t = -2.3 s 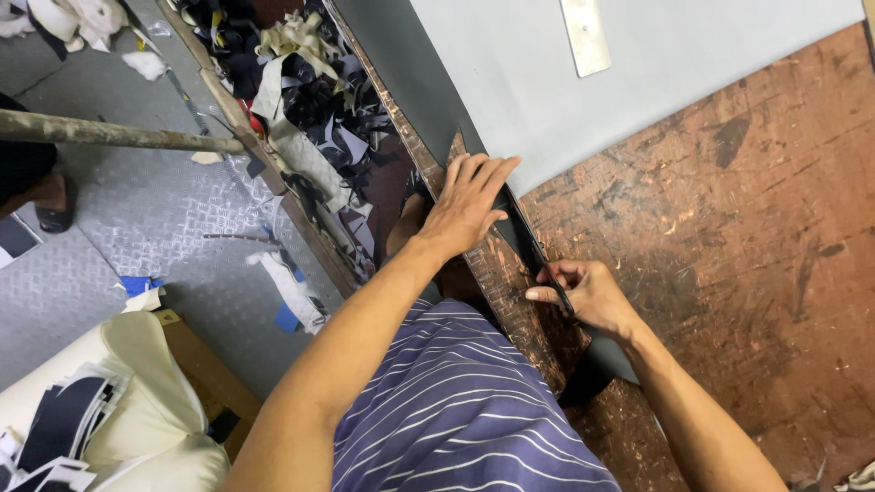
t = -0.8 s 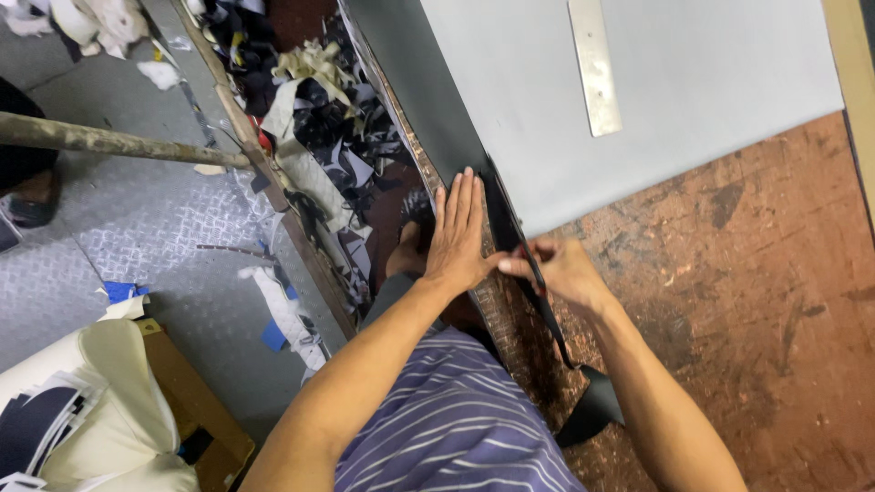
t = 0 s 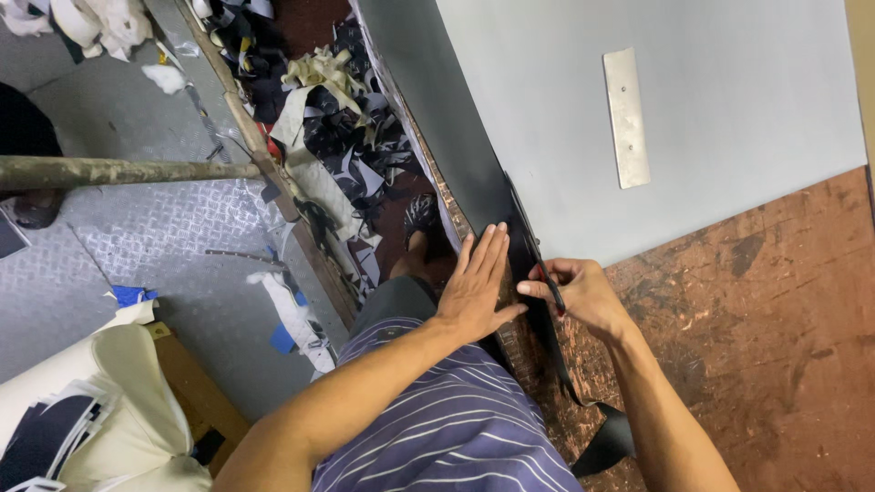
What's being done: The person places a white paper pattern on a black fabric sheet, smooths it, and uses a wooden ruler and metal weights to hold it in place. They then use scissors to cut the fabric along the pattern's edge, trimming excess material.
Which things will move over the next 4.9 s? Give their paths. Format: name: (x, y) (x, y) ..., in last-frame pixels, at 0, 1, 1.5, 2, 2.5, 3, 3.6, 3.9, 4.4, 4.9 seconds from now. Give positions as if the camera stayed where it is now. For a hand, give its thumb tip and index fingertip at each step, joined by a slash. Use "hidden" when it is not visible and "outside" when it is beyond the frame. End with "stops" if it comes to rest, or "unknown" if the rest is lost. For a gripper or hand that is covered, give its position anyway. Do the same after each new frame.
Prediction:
black scissors with red handle: (535, 250) (500, 166) (479, 112) (460, 72) (463, 92) (447, 55) (438, 38) (434, 28) (406, 25) outside
long black fabric offcut strip: (472, 171) (452, 143) (457, 152) (458, 171) (407, 36) (400, 30) (400, 14) (390, 10) outside outside
left hand: (525, 311)/(502, 236) (485, 313)/(501, 254) (476, 309)/(501, 257) (480, 295)/(504, 267) outside (370, 5)/outside (368, 0)/outside outside outside outside
right hand: (521, 286)/(529, 283) (483, 201)/(494, 203) (460, 146)/(473, 151) (440, 106)/(455, 115) (445, 124)/(459, 128) (429, 87)/(443, 97) (413, 63)/(434, 73) (406, 55)/(428, 66) (376, 39)/(399, 56) (336, 7)/(357, 32)

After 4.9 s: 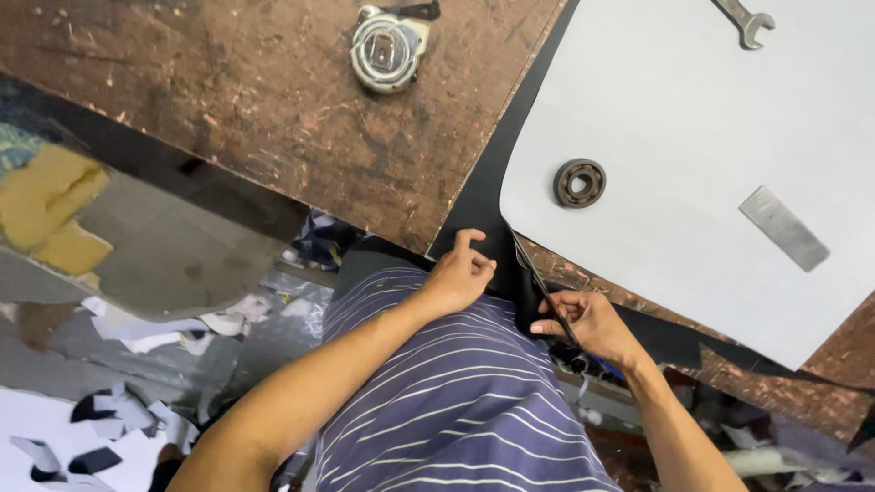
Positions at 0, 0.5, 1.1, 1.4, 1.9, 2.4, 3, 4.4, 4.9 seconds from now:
black scissors with red handle: (540, 284) (512, 280) (490, 268) (485, 263) (483, 247) (486, 225) (505, 178) (554, 42) (570, 1)
long black fabric offcut strip: (509, 273) (489, 286) (540, 301) (541, 294) (535, 292) (538, 291) (544, 291) (474, 256) (473, 245)
left hand: (492, 264)/(478, 236) (482, 248)/(477, 247) (470, 211)/(466, 191) (466, 208)/(475, 142) (466, 211)/(473, 146) (463, 215)/(474, 153) (456, 215)/(472, 157) (455, 226)/(484, 174) (451, 232)/(483, 180)
right hand: (533, 331)/(542, 320) (495, 328)/(503, 320) (463, 312)/(470, 307) (455, 301)/(462, 297) (448, 285)/(457, 281) (452, 254)/(460, 252) (467, 207)/(472, 207) (511, 63)/(514, 77) (522, 13)/(522, 32)

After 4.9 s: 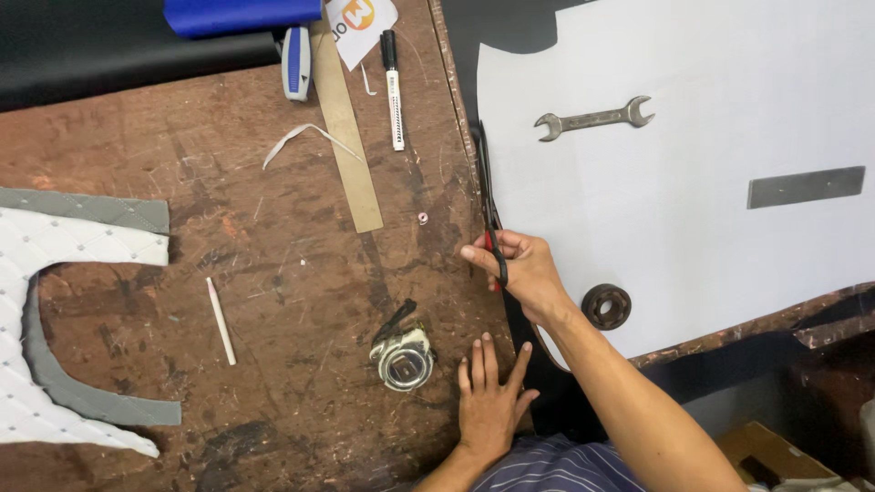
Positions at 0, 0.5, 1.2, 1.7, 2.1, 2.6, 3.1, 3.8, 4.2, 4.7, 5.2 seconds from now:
black scissors with red handle: (488, 208) (481, 173) (475, 153) (473, 146) (485, 144) (528, 94) (550, 53) (760, 301) (836, 377) outside outside
long black fabric offcut strip: (563, 399) (567, 406) (563, 401) (560, 398) (567, 397) (582, 384) (591, 377) (630, 356) (752, 285) outside hidden
left hand: (536, 393)/(528, 344) (537, 394)/(528, 347) (540, 394)/(529, 347) (539, 394)/(528, 347) (536, 390)/(526, 344) (533, 383)/(522, 335) (534, 384)/(523, 336) (573, 429)/(592, 392) (700, 438)/(690, 400) (841, 319)/(835, 304) (773, 64)/(770, 30)
right hand: (465, 249)/(472, 249) (452, 211)/(460, 214) (444, 185)/(454, 191) (442, 170)/(451, 180) (467, 178)/(470, 189) (528, 135)/(538, 136) (569, 102)/(565, 78) (750, 356)/(745, 335) (818, 411)/(812, 395) outside outside

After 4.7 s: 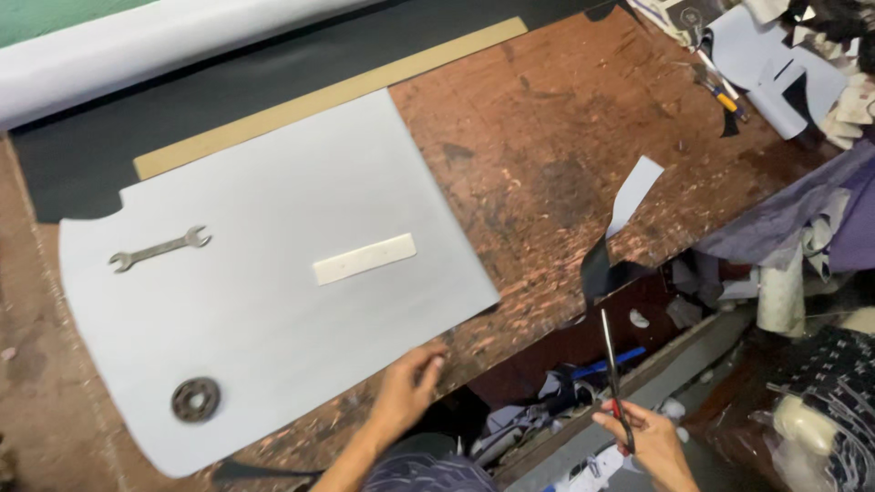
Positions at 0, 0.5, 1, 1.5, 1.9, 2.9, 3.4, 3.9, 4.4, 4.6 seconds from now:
black scissors with red handle: (614, 383) (632, 325) (605, 250) (488, 106) (460, 102) (467, 99) (443, 102) (458, 97) (483, 99) (464, 109)
long wooden ruler: (335, 96) (335, 96) (321, 58) (318, 23) stops
left hand: (437, 361)/(440, 349) (348, 185)/(334, 166) (347, 114)/(312, 98) (400, 130)/(379, 116) (408, 134)/(391, 114) unknown
right hand: (599, 419)/(603, 410) (618, 355)/(623, 343) (604, 266)/(605, 259) (515, 113)/(513, 113) (491, 100)/(482, 106) (496, 96)/(488, 100) (471, 99)/(461, 104) (489, 92)/(480, 99) (512, 85)/(497, 98) (497, 99)/(485, 110)

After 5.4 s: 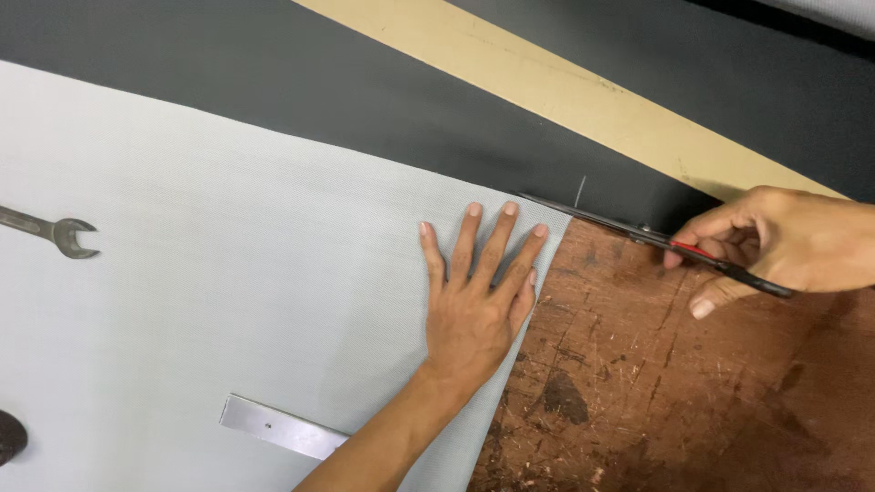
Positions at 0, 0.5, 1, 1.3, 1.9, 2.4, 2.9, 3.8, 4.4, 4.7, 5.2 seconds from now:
black scissors with red handle: (654, 239) (657, 239) (656, 237) (662, 238) (660, 240) (658, 240) (657, 239) (601, 215) (514, 188) (499, 182) (475, 168)
left hand: (535, 275)/(544, 232) (537, 274)/(544, 233) (535, 272)/(542, 231) (535, 271)/(537, 228) (537, 270)/(538, 227) (536, 271)/(538, 228) (533, 270)/(536, 227) (542, 275)/(512, 245) (543, 280)/(517, 255) (539, 282)/(516, 263) (340, 233)/(323, 215)
right hand: (703, 310)/(685, 273) (708, 307)/(689, 268) (694, 306)/(686, 265) (711, 308)/(696, 268) (706, 312)/(684, 273) (706, 309)/(691, 272) (700, 308)/(680, 270) (629, 282)/(623, 245) (551, 261)/(562, 224) (519, 250)/(529, 215) (495, 242)/(509, 204)

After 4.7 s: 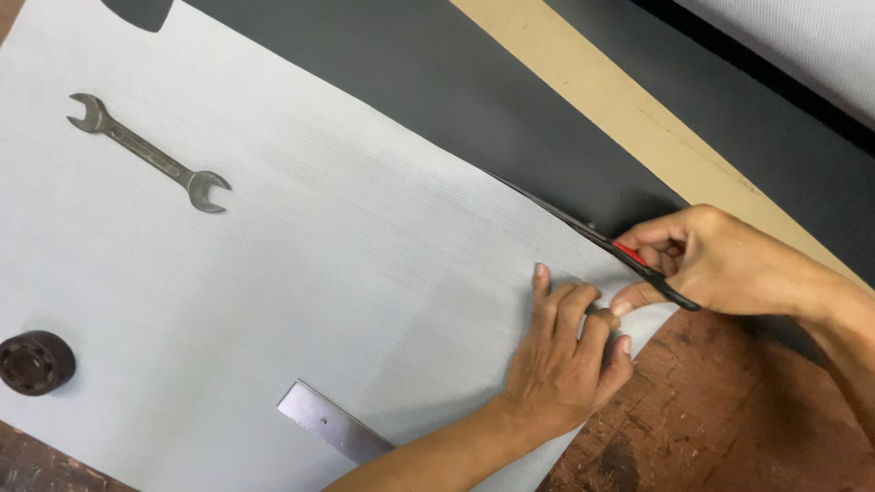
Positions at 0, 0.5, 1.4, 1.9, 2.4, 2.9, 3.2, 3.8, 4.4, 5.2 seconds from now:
black scissors with red handle: (602, 241) (584, 222) (534, 186) (517, 175) (452, 133) (394, 95) (386, 86) (398, 84) outside outside
left hand: (627, 345)/(608, 321) (461, 252)/(455, 232) (335, 99)/(252, 51) (334, 95)/(257, 51) (268, 86)/(229, 40) (228, 83)/(208, 41) (214, 86)/(195, 37) (207, 81)/(186, 38) (206, 89)/(193, 44) (208, 89)/(191, 39)
right hand: (612, 309)/(619, 277) (592, 296)/(606, 263) (546, 257)/(564, 228) (528, 238)/(547, 211) (468, 206)/(500, 174) (406, 171)/(440, 139) (398, 162)/(426, 128) (408, 154)/(440, 132) outside outside

